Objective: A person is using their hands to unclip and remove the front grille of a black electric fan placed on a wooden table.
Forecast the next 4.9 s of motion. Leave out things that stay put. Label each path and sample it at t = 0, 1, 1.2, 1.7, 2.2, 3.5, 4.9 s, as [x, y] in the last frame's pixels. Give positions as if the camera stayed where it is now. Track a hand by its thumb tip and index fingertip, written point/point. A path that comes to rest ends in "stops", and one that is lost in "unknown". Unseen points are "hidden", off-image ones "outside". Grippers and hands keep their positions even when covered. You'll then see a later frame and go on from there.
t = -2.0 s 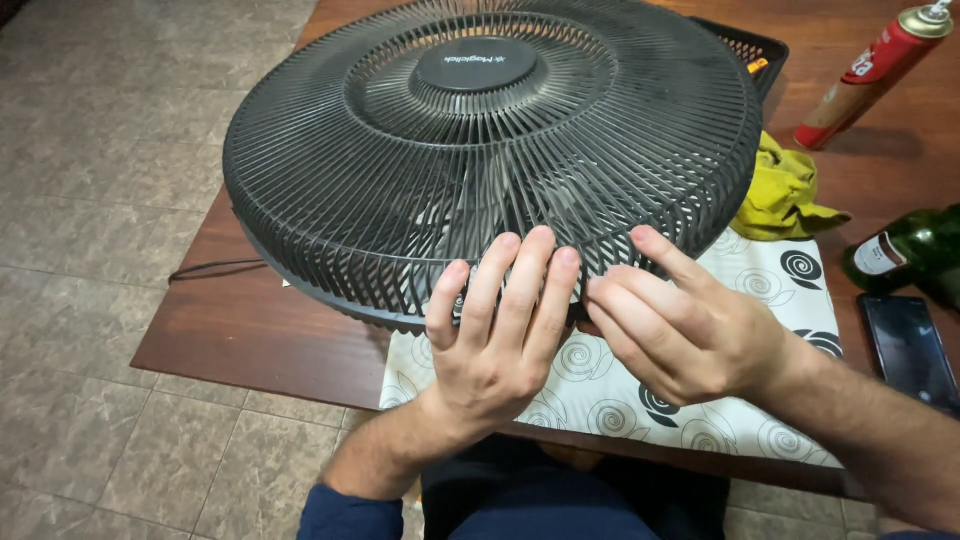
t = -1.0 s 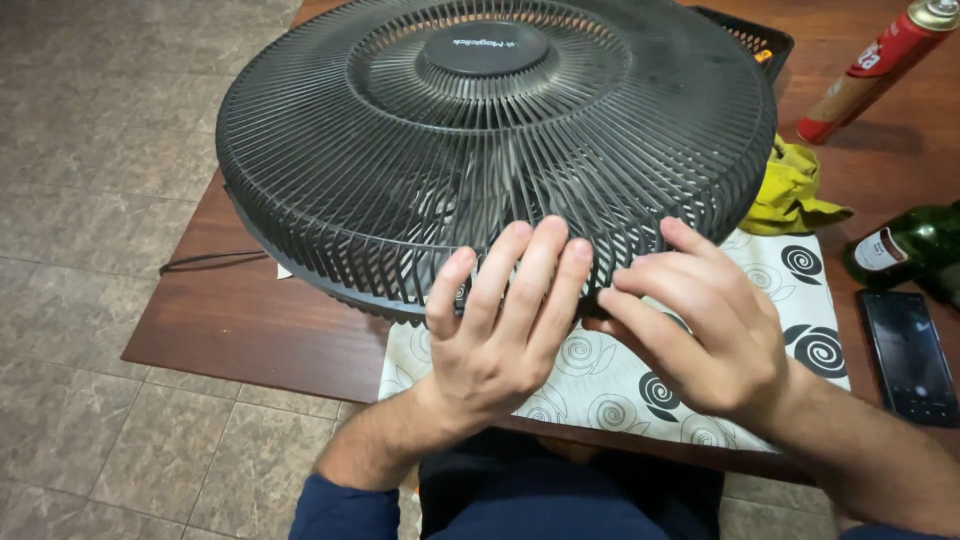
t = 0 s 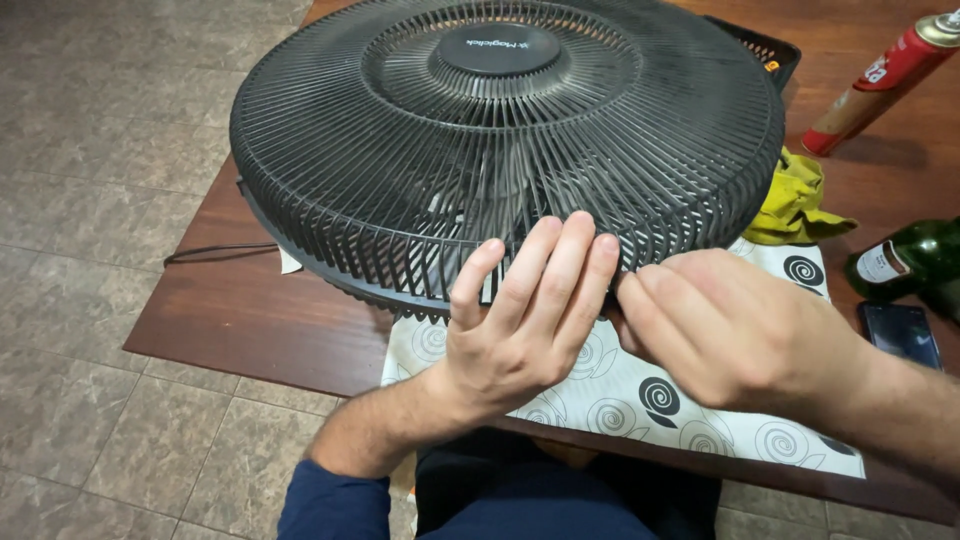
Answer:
black electric fan with round grille: [507, 138] [502, 128] [528, 123] [547, 123] [539, 117] [550, 151] [564, 122]
small black plastic clip: [612, 300] [732, 284] [755, 290] [762, 304] [762, 304] [762, 304] hidden
left hand: [599, 273]/[612, 242] [608, 254]/[624, 247] [604, 270]/[610, 250] [597, 277]/[598, 241] [612, 288]/[599, 247] [469, 273]/[493, 209] [607, 241]/[616, 228]
right hand: [616, 320]/[633, 282] [730, 300]/[731, 284] [744, 300]/[751, 290] [798, 300]/[780, 280] [725, 283]/[730, 269] [707, 271]/[791, 168] [632, 346]/[693, 263]

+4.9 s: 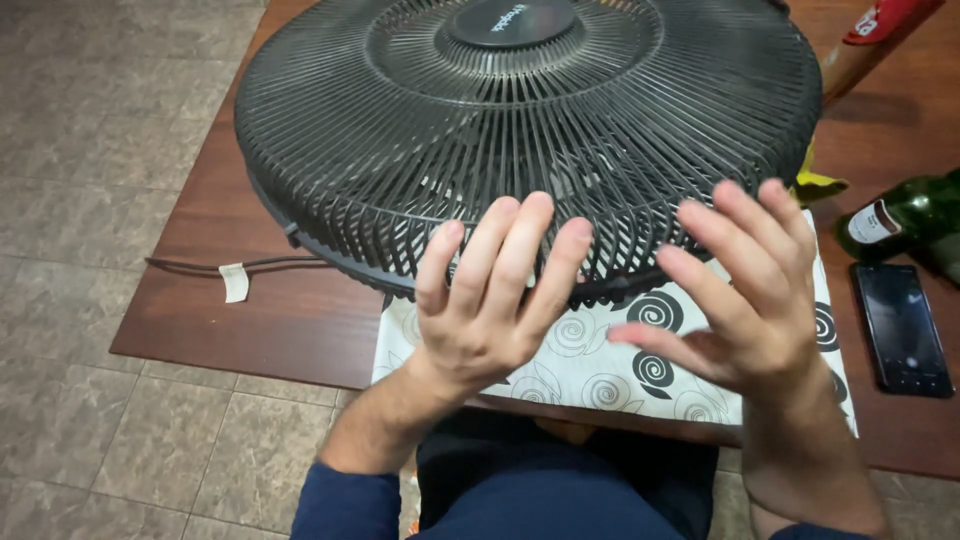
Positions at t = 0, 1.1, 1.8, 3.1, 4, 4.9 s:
black electric fan with round grille: [525, 120] [545, 114] [545, 112] [534, 117] stops
small black plastic clip: [618, 293] [637, 293] [633, 290] [620, 285] [616, 281] [638, 262]
left hand: [577, 240]/[584, 228] [592, 251]/[613, 221] [589, 246]/[611, 217] [590, 246]/[614, 210] [588, 241]/[607, 210] [596, 225]/[613, 191]
right hand: [610, 341]/[666, 256] [611, 311]/[644, 273] [616, 317]/[649, 257] [631, 297]/[650, 256] [627, 293]/[642, 253] [636, 277]/[652, 254]

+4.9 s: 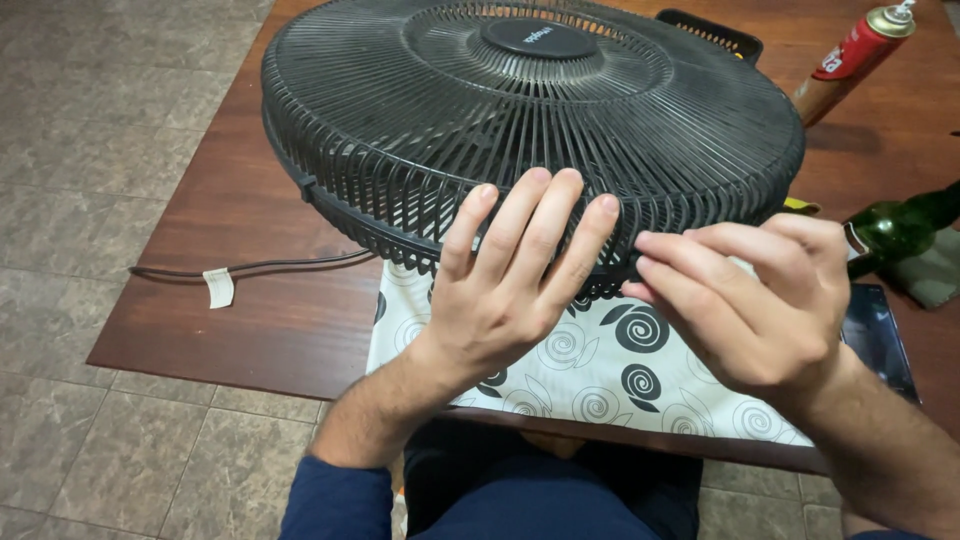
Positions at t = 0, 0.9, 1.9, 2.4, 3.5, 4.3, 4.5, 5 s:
small black plastic clip: [633, 273] [694, 289] [767, 283] [771, 293] hidden hidden hidden hidden
left hand: [594, 237]/[610, 205] [592, 237]/[613, 206] [586, 210]/[611, 200] [585, 196]/[616, 198] [486, 212]/[539, 172] [549, 225]/[578, 181] stops
right hand: [632, 286]/[646, 266] [677, 312]/[745, 326] [762, 291]/[760, 279] [750, 305]/[758, 260] [721, 231]/[785, 166] [595, 294]/[637, 213] [592, 293]/[612, 251] [584, 312]/[623, 251]

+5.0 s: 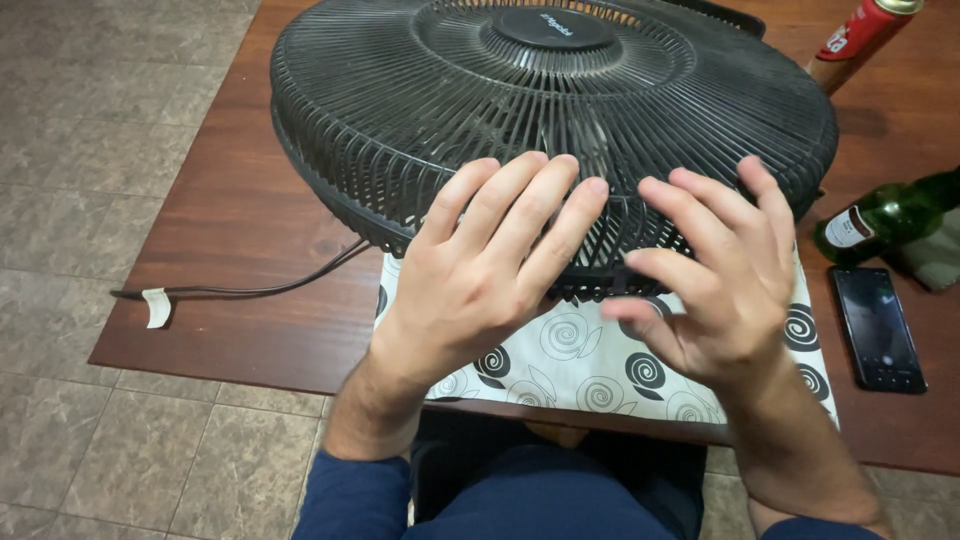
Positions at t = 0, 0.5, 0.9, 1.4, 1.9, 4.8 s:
black electric fan with round grille: [552, 126] [554, 120] [553, 121] [549, 124] [550, 122] [582, 160]
left hand: [565, 229]/[597, 187] [579, 223]/[607, 191] [587, 221]/[612, 188] [586, 222]/[611, 189] [584, 219]/[613, 182] [609, 265]/[624, 242]
right hand: [599, 320]/[639, 256] [612, 305]/[632, 255] [615, 308]/[643, 257] [616, 305]/[639, 255] [614, 298]/[645, 252] [749, 316]/[810, 213]

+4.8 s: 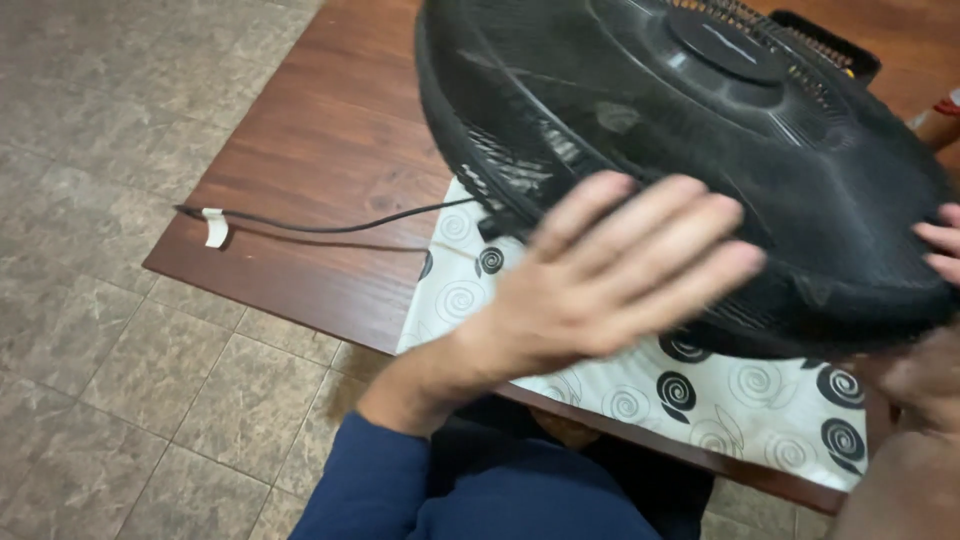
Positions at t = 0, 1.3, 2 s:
black electric fan with round grille: [690, 158] [669, 126] [680, 143]
left hand: [712, 266]/[745, 244] [600, 308]/[527, 218] [560, 316]/[513, 212]
right hand: [819, 351]/[919, 258] [616, 306]/[639, 204] [647, 349]/[623, 262]

